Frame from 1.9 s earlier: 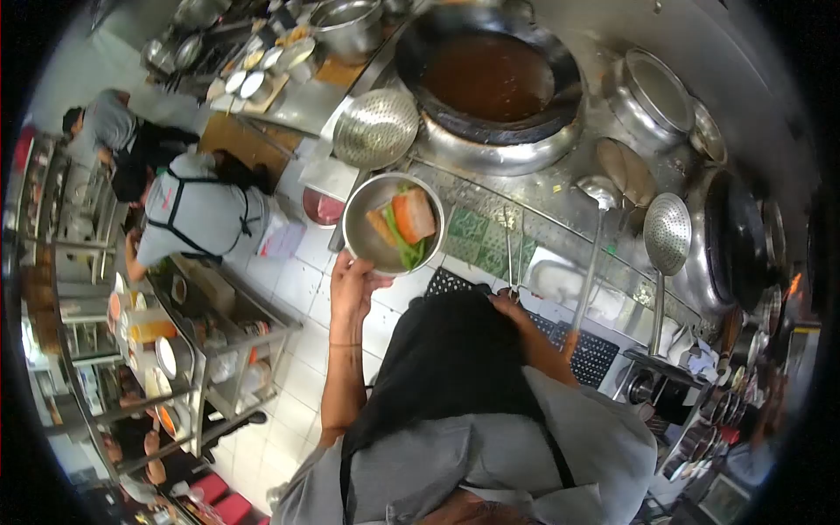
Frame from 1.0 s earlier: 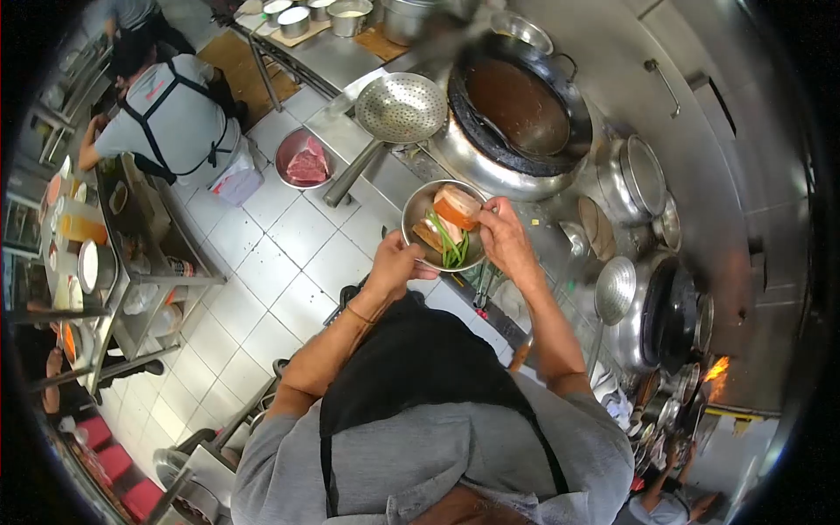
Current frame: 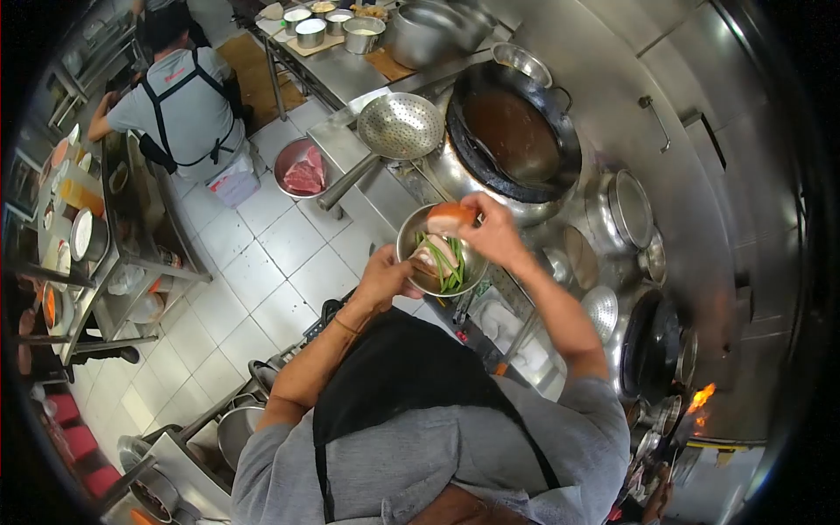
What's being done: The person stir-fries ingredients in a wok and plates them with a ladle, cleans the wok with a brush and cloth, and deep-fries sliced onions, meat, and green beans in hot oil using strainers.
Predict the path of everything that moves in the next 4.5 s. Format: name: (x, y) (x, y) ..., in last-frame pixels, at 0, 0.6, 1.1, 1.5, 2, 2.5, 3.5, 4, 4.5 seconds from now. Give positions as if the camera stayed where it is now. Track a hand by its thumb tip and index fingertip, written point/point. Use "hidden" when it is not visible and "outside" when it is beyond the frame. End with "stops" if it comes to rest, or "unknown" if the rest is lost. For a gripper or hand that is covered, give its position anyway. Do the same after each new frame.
small steel bowl: (442, 249) (402, 240) (423, 238) (431, 237) (429, 236) (420, 218) (224, 297) (164, 325) (194, 504)
pork belly chunk with orange skin: (449, 218) (480, 170) (500, 138) stops
pale pork belly chunk with brown skin: (433, 255) (389, 247) (406, 241) (430, 231) (533, 165) (520, 159) stops
bunch of green beans: (449, 265) (411, 250) (428, 269) (437, 261) (437, 242) (426, 225) (391, 166) (378, 144) (378, 144)
left hand: (414, 269)/(417, 257) (376, 264)/(371, 259) (396, 262)/(386, 258) (404, 261)/(397, 256) (401, 259)/(396, 254) (395, 244)/(386, 244) (346, 80)/(345, 81) (186, 352)/(187, 355) (192, 475)/(198, 472)
right hand: (465, 221)/(464, 203) (470, 113)/(479, 104) (409, 250)/(415, 226) (434, 241)/(440, 208) (533, 168)/(554, 164) (458, 230)/(460, 230) (486, 312)/(482, 314) (360, 282)/(361, 280) (298, 300)/(298, 298)

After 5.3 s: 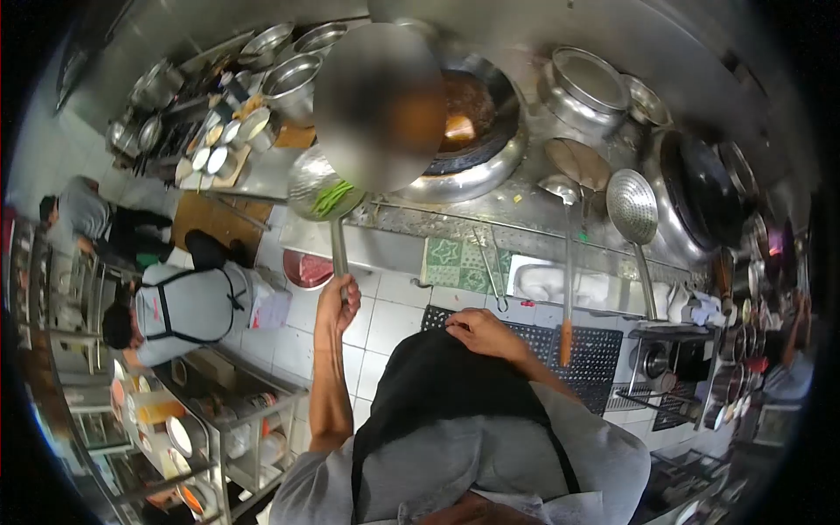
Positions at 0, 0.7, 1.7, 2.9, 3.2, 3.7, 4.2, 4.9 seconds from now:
bunch of green beans: (332, 197) (486, 128) (496, 98) hidden hidden hidden hidden hidden
perforated steel strainer with handle: (325, 184) (456, 116) (471, 89) (460, 102) stops
left hand: (348, 277)/(351, 282) (447, 215)/(439, 219) (500, 144)/(497, 149) (505, 325)/(502, 330) (478, 370)/(463, 366) (487, 431)/(478, 432) (513, 457)/(513, 458) (511, 456)/(511, 458)
right hand: (452, 330)/(451, 324) (480, 331)/(477, 325) (479, 324)/(475, 319) (597, 280)/(596, 277) (606, 272)/(603, 268) (610, 276)/(608, 272) (604, 262)/(604, 255) (608, 275)/(609, 267)

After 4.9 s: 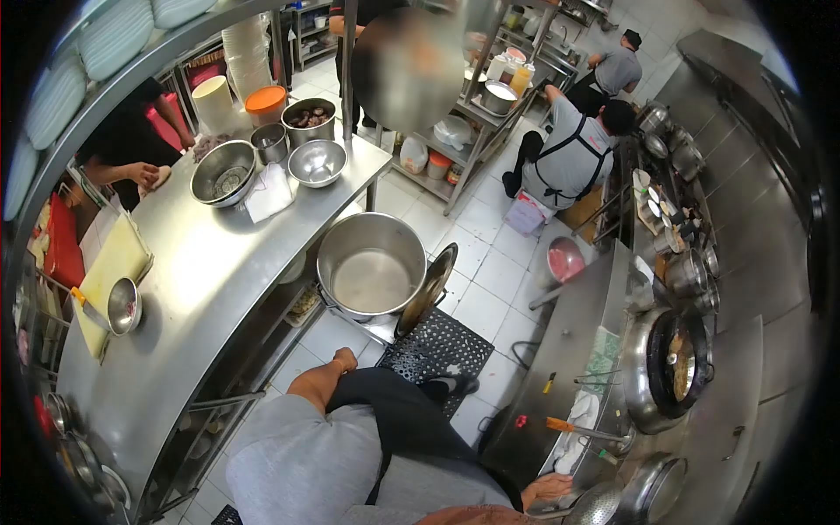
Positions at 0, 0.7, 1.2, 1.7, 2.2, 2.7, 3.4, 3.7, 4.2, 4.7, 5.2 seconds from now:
left hand: (354, 367)/(349, 366) (356, 366)/(354, 367) (354, 369)/(352, 369) (353, 366)/(349, 366) (351, 361)/(350, 360) (354, 362)/(352, 360) (358, 361)/(356, 359) (359, 361)/(357, 358) (361, 362)/(359, 359) (364, 360)/(362, 357) (524, 358)/(523, 361)
right hand: (573, 475)/(567, 482) (572, 480)/(569, 484) (572, 480)/(565, 485) (554, 481)/(561, 483) (567, 478)/(564, 481) stops

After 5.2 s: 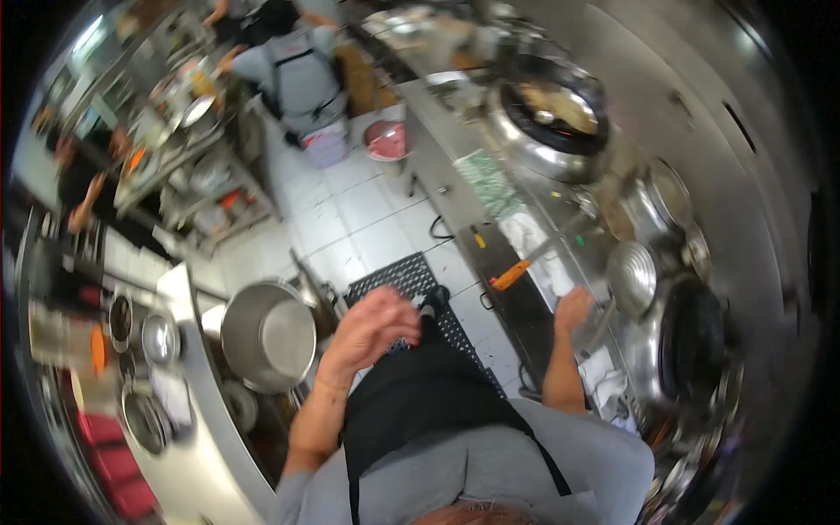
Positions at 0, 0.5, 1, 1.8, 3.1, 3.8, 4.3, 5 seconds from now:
bunch of green beans: hidden hidden hidden hidden hidden (575, 88) (597, 85) (602, 101)
perforated steel strainer with handle: (567, 108) (567, 108) (567, 108) (567, 108) (568, 109) (572, 103) (582, 91) (588, 107)
long steel ladle with wooden grip: (585, 206) (585, 206) (585, 206) (591, 203) (587, 208) (680, 153) (672, 177) (664, 188)
left hand: (388, 311)/(392, 311) (621, 469)/(619, 465) (546, 302)/(544, 320) (508, 273)/(502, 281) (562, 129)/(557, 127) (564, 120)/(560, 120) (579, 113)/(574, 112) (575, 130)/(572, 130)
right hand: (575, 287)/(576, 288) (577, 286)/(578, 292) (578, 288)/(580, 291) (585, 289)/(588, 286) (512, 264)/(516, 269) (603, 224)/(603, 228) (646, 241)/(642, 242) (677, 211)/(677, 213)

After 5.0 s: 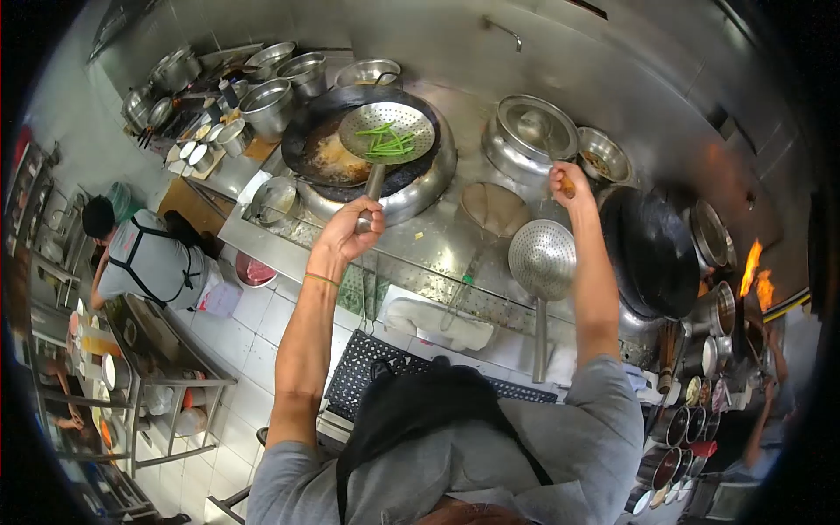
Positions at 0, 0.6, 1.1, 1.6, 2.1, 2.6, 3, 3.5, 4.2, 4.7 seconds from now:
bunch of green beans: (386, 140) (425, 208) (412, 232) (413, 236) (388, 229) (392, 220) (423, 180) (441, 206) (422, 212) (399, 237)
perforated steel strainer with handle: (387, 133) (437, 201) (427, 214) (428, 225) (407, 222) (402, 219) (425, 196) (393, 240) (263, 200) (264, 199)
long steel ladle with wooden grip: (528, 127) (532, 115) (444, 205) (445, 155) (429, 156) (476, 132) (438, 177) (442, 197) (428, 201) (409, 214)
left hand: (376, 206)/(372, 209) (404, 296)/(400, 303) (409, 296)/(403, 302) (407, 326)/(404, 330) (399, 334)/(398, 332) (395, 334)/(395, 332) (411, 341)/(410, 331) (375, 363)/(376, 358) (272, 253)/(278, 257) (334, 397)/(343, 401)
right hand: (556, 165)/(556, 168) (609, 179)/(585, 175) (521, 305)/(505, 300) (493, 335)/(499, 315) (491, 328)/(501, 307) (491, 322)/(503, 301) (476, 331)/(479, 319) (503, 337)/(483, 329) (484, 329)/(475, 321) (493, 310)/(480, 306)

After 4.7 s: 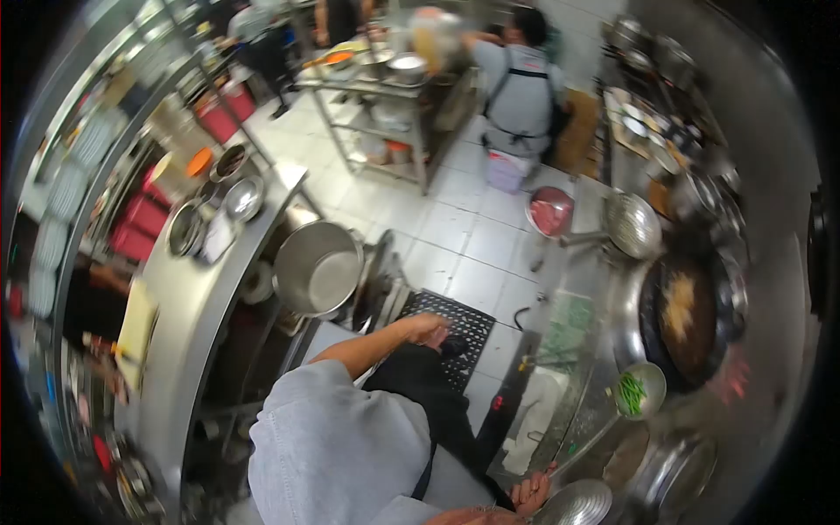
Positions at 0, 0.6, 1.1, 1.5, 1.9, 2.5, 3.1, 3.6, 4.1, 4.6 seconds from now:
small steel bowl: (244, 198) (244, 198) (244, 198) (244, 198) (223, 241) (172, 267) (173, 241) stops
bunch of green beans: (631, 392) (601, 398) (236, 290) (181, 242) (162, 293) (136, 311) (137, 310) hidden hidden hidden
long steel ladle with wooden grip: (640, 390) (634, 379) (339, 236) (205, 211) (193, 262) (142, 301) (131, 269) (280, 256) (473, 377) (582, 426)
left hand: (450, 322)/(446, 331) (347, 378)/(346, 379) (205, 345)/(204, 343) (181, 389)/(179, 387) (175, 413)/(173, 411) (175, 410)/(173, 408) (176, 410)/(173, 408) (186, 406)/(187, 403) (227, 292)/(226, 283) (244, 301)/(236, 283)
right hand: (548, 478)/(552, 465) (551, 468)/(560, 449) (375, 380)/(368, 363) (250, 259)/(250, 263) (238, 322)/(244, 326) (184, 323)/(188, 317) (185, 317)/(189, 315) (303, 401)/(309, 380) (362, 463)/(384, 451) (497, 428)/(513, 427)

